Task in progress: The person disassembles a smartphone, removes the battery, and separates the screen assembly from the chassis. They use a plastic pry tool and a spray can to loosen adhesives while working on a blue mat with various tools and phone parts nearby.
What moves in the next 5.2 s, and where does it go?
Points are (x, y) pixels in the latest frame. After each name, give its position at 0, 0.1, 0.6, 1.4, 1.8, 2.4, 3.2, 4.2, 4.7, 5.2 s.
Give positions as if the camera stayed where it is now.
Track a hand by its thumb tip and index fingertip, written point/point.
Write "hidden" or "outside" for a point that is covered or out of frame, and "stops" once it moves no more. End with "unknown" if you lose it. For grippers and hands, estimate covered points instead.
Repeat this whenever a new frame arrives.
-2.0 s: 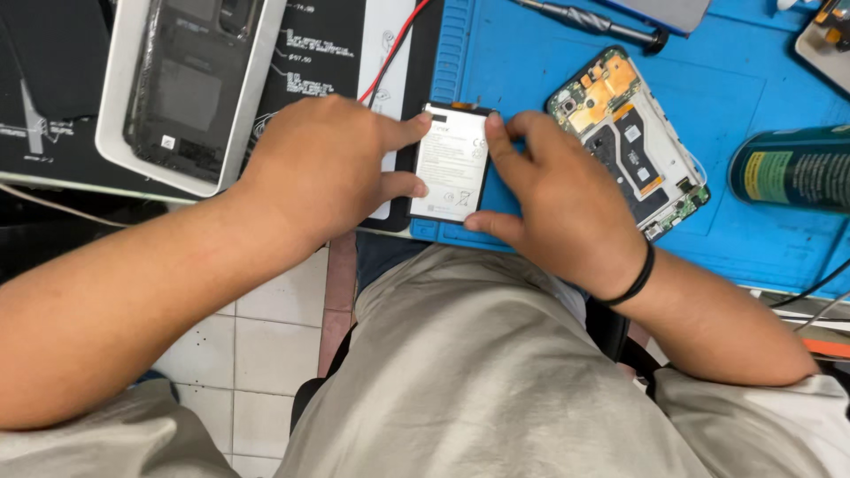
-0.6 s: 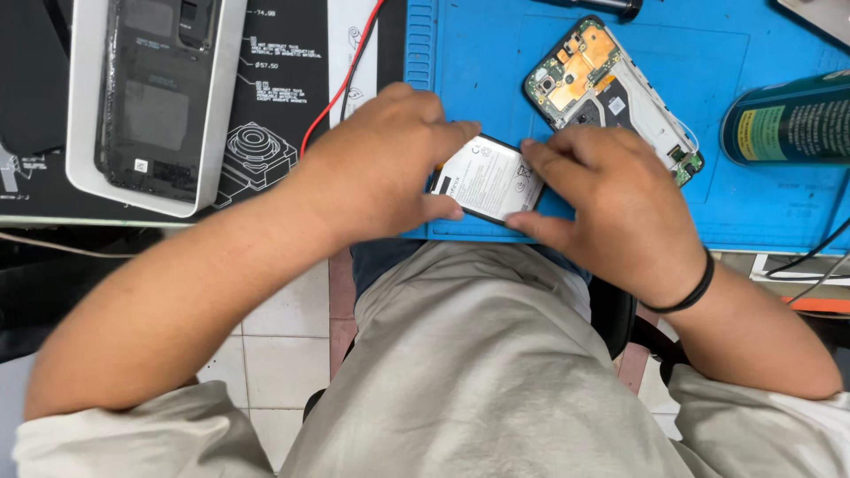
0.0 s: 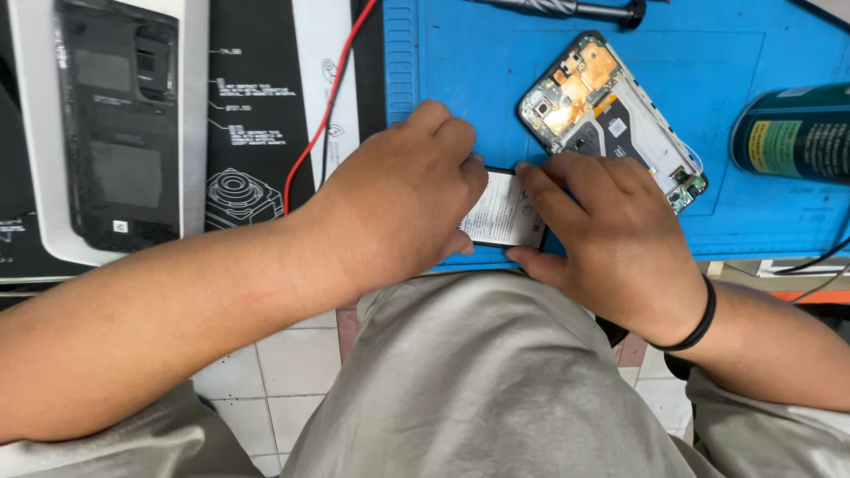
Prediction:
white-labelled phone battery: (494, 207) (497, 208) (494, 204) (509, 214) (491, 225) (473, 269) (447, 249) (454, 192) (510, 222) (498, 214)
left hand: (460, 254)/(463, 185) (468, 262)/(470, 184) (468, 249)/(476, 160) (447, 236)/(402, 149) (442, 249)/(454, 213) (421, 199)/(440, 229) (389, 168)/(427, 199) (408, 231)/(395, 216) (476, 285)/(485, 194) (456, 262)/(472, 175)
right hand: (519, 261)/(520, 172) (529, 259)/(524, 171) (529, 250)/(520, 170) (524, 224)/(541, 183) (531, 252)/(525, 238) (455, 309)/(469, 291) (436, 320)/(452, 290) (510, 229)/(493, 178) (548, 230)/(558, 164) (533, 251)/(531, 182)

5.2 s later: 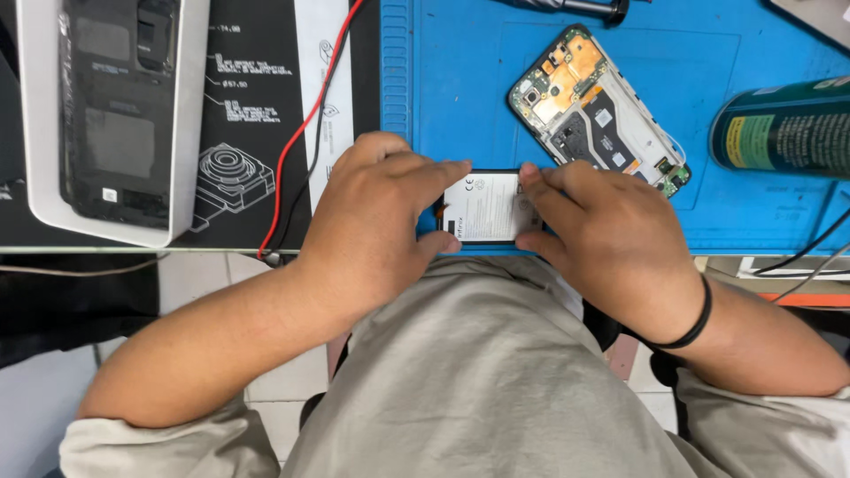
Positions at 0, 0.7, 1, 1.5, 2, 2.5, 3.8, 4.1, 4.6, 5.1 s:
white-labelled phone battery: (491, 206) (465, 188) (453, 185) (304, 65) (307, 98) stops
opened smartphone chassis with screen: (598, 119) (598, 119) (598, 119) (598, 119) (598, 119) (598, 119) (527, 124) (521, 133) (483, 110) (444, 91)
left hand: (452, 252)/(466, 168) (36, 243)/(145, 119) (78, 254)/(97, 129) (298, 275)/(84, 192) (55, 323)/(183, 90) (167, 264)/(323, 74) (472, 132)/(556, 103) (450, 117)/(555, 112) (424, 96)/(507, 79) (354, 94)/(489, 49)
right hand: (526, 244)/(523, 178) (465, 134)/(474, 138) (427, 151)/(442, 121) (338, 105)/(336, 52) (675, 103)/(440, 121) (643, 165)/(614, 208) (505, 230)/(634, 84) (585, 108)/(616, 59) (572, 105)/(587, 98) (574, 222)/(611, 183)

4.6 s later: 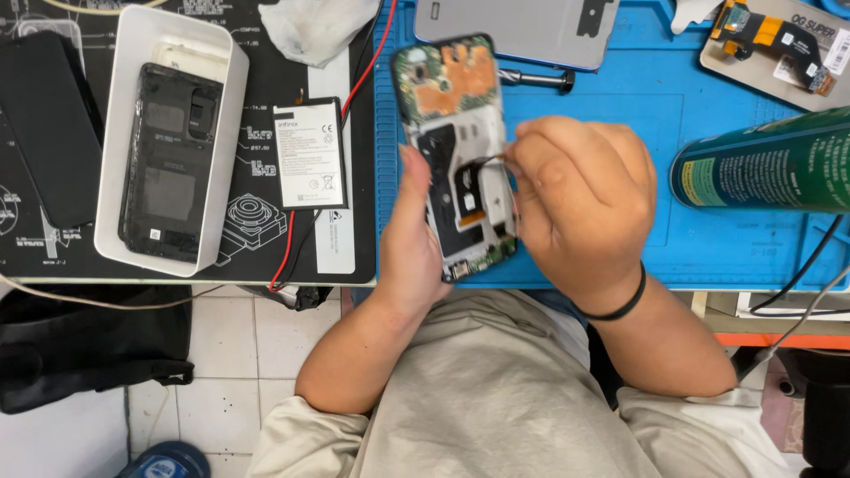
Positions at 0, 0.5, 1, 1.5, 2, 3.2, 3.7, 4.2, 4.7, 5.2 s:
opened smartphone chassis with screen: (456, 159) (418, 147) (426, 152) (437, 160) (417, 164) (418, 153) (433, 161) (430, 170) (453, 181) (427, 169)
left hand: (403, 151)/(474, 134) (346, 153)/(454, 113) (354, 153)/(466, 131) (366, 149)/(477, 143) (344, 169)/(461, 141) (348, 180)/(464, 138) (396, 192)/(468, 145) (436, 230)/(447, 145) (466, 260)/(463, 138) (440, 220)/(435, 109)
right hand: (512, 154)/(516, 149) (530, 249)/(552, 214) (493, 228)/(495, 216) (492, 218)/(498, 205) (501, 233)/(511, 213) (468, 282)/(498, 217) (449, 293)/(483, 219) (463, 298)/(488, 229) (491, 212)/(505, 133) (525, 260)/(553, 168)

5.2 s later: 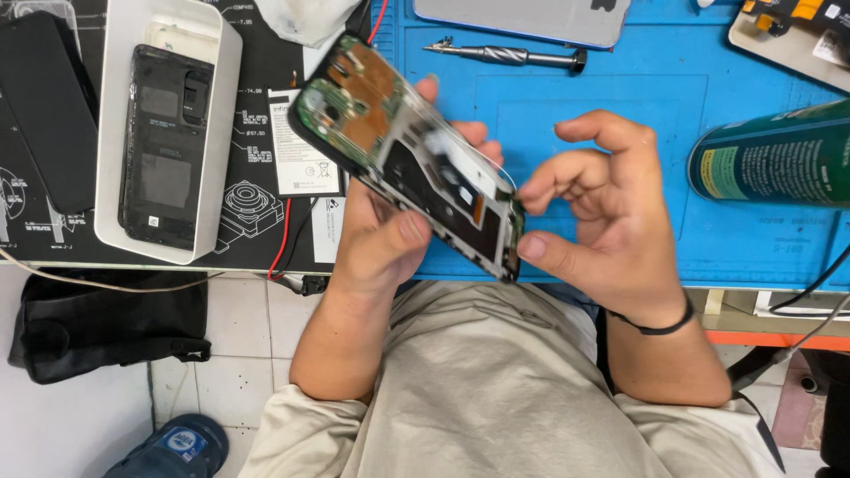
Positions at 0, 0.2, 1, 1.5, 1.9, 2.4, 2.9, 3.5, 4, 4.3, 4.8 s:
opened smartphone chassis with screen: (409, 157) (408, 148) (443, 166) (449, 172) (469, 157) (468, 158) (470, 150) (462, 149) (421, 132) (424, 146) (431, 146)
green spray can: (778, 158) (778, 158) (778, 158) (778, 158) (778, 158) (778, 158) (778, 158) (778, 158) outside outside outside
left hand: (420, 215)/(424, 88) (403, 192)/(417, 81) (457, 240)/(447, 99) (476, 253)/(454, 105) (484, 240)/(455, 92) (498, 253)/(483, 117) (497, 256)/(490, 128) (487, 239)/(477, 125) (460, 189)/(418, 89) (458, 199)/(420, 96) (460, 204)/(425, 100)
right hand: (518, 256)/(552, 155) (495, 285)/(506, 192) (497, 284)/(504, 218) (511, 295)/(514, 227) (526, 280)/(520, 212) (519, 287)/(521, 215) (523, 282)/(525, 210) (515, 280)/(533, 184) outside outside outside

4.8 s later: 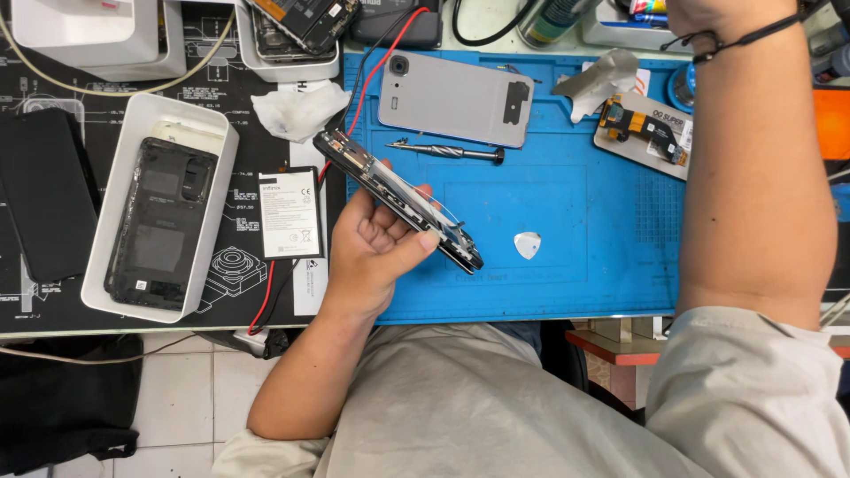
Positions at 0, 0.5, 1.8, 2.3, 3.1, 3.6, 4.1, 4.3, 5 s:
opened smartphone chassis with screen: (398, 199) (403, 183) (421, 186) (430, 190) (426, 193) (430, 188) (431, 184) (430, 180) (413, 198)
green spray can: (558, 16) (547, 52) stops
left hand: (425, 240)/(391, 167) (438, 220)/(392, 149) (466, 245)/(422, 165) (475, 259)/(430, 169) (485, 256)/(429, 173) (492, 261)/(428, 169) (487, 263)/(435, 172) (481, 266)/(434, 168) (446, 248)/(413, 166)
right hand: (650, 46)/(665, 17) (620, 69)/(641, 41) (510, 271)/(490, 254) (510, 281)/(499, 268) (497, 273)/(483, 246) (492, 255)/(474, 239) (475, 257)/(465, 237) (474, 250)/(460, 234) (496, 256)/(511, 208)

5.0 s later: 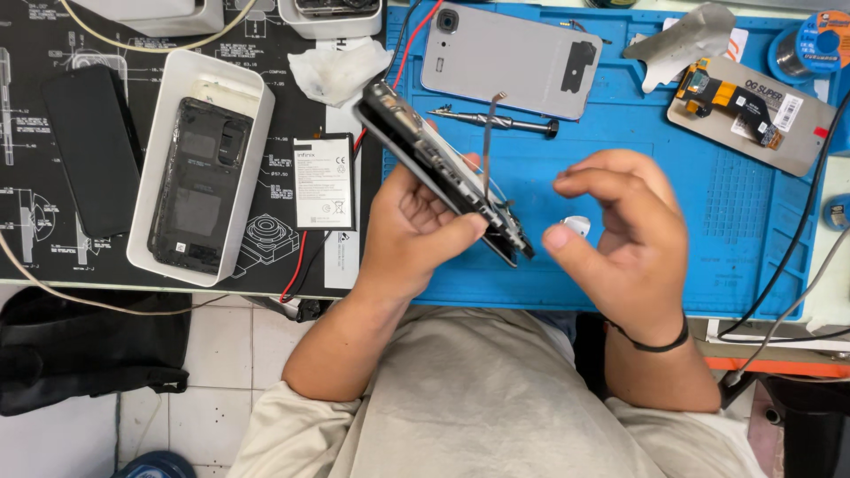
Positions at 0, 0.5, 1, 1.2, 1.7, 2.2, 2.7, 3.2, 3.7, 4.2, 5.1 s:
opened smartphone chassis with screen: (444, 170) (424, 188) (438, 187) (445, 194) (438, 195) (434, 196) (441, 191) (430, 197) (424, 199) (434, 199) (458, 205)
left hand: (476, 228)/(447, 134) (456, 263)/(430, 123) (474, 268)/(438, 127) (470, 276)/(445, 135) (454, 272)/(439, 131) (444, 273)/(437, 132) (443, 258)/(468, 166) (478, 267)/(446, 162) (472, 252)/(446, 164) (463, 255)/(467, 172) (484, 264)/(483, 187)
right hand: (529, 242)/(552, 189) (510, 318)/(532, 210) (491, 297)/(520, 203) (497, 297)/(519, 222) (494, 299)/(525, 220) (493, 298)/(517, 207) (504, 285)/(515, 201) (483, 289)/(512, 223) (478, 319)/(512, 229) (499, 321)/(500, 233) (521, 280)/(510, 257)

